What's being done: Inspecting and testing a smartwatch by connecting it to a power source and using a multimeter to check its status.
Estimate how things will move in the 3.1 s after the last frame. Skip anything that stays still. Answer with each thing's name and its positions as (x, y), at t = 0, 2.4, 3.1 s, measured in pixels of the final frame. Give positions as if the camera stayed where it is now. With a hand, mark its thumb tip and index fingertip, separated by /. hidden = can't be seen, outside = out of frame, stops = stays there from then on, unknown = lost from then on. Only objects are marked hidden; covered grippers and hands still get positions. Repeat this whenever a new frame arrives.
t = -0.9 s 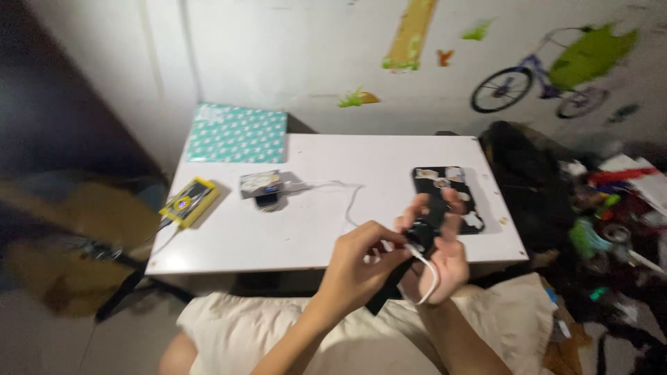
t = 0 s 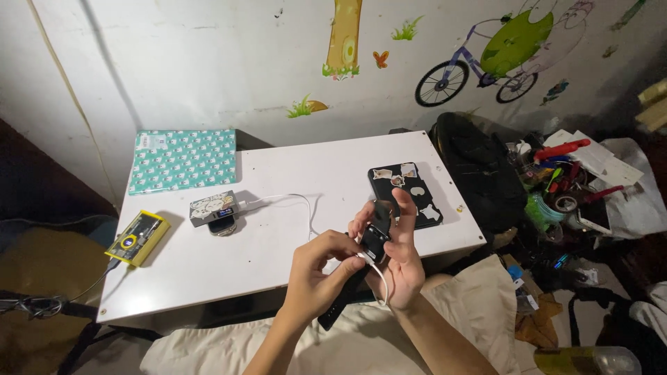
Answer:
black smartwatch: (373, 242) (367, 230) (360, 222)
white charging cable: (381, 277) (387, 252) (380, 238)
right hand: (387, 243)/(395, 194) (377, 220)/(385, 175) (370, 212)/(373, 170)

